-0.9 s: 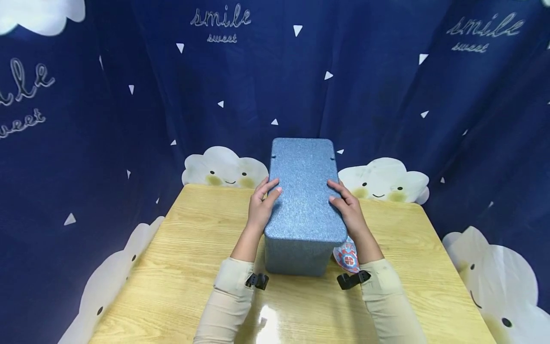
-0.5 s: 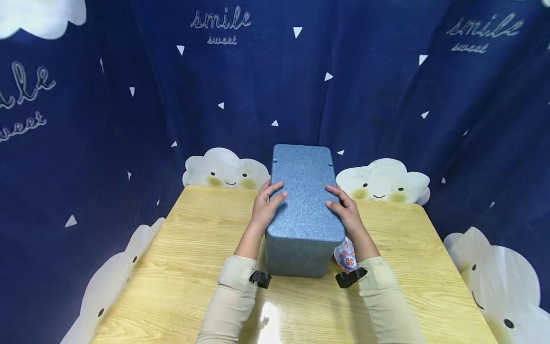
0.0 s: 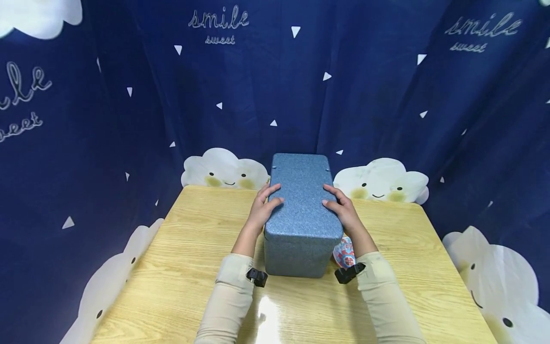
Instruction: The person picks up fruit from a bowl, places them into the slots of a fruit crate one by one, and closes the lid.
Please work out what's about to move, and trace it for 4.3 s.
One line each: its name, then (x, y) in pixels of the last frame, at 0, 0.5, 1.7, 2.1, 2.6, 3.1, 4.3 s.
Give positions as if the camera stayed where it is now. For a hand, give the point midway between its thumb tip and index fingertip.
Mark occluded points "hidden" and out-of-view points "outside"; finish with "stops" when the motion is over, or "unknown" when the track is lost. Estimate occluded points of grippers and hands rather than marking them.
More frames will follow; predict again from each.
right hand: (326, 193) (324, 192) (325, 196) (326, 186) (325, 181) (325, 182) unknown

